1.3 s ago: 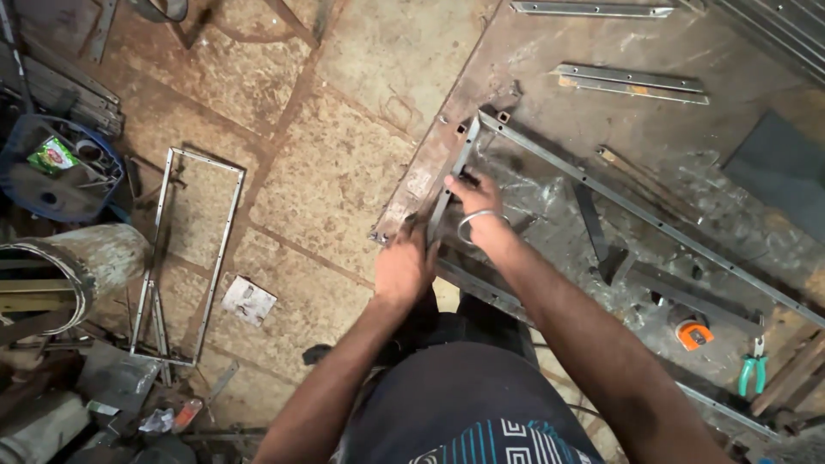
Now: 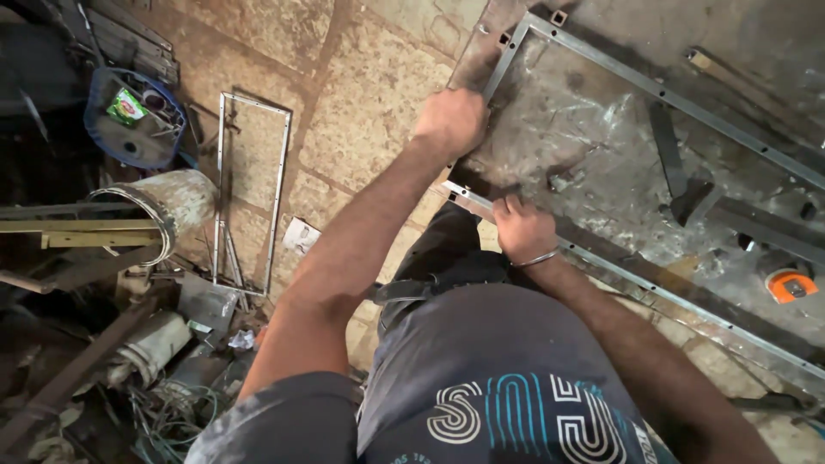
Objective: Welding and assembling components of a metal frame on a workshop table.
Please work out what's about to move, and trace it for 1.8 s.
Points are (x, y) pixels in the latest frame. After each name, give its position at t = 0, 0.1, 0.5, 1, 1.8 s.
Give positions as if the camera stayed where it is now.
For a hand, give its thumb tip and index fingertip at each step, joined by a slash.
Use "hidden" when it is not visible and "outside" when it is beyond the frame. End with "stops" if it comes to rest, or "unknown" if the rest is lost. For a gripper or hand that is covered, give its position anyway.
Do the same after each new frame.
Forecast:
left hand: (478, 111)/(471, 118) (480, 111)/(471, 117) (477, 113)/(471, 117) (493, 110)/(474, 117) (481, 96)/(477, 96)
right hand: (502, 217)/(502, 209) (503, 219)/(503, 211) (502, 217)/(503, 210) (497, 215)/(509, 198) (591, 70)/(606, 64)

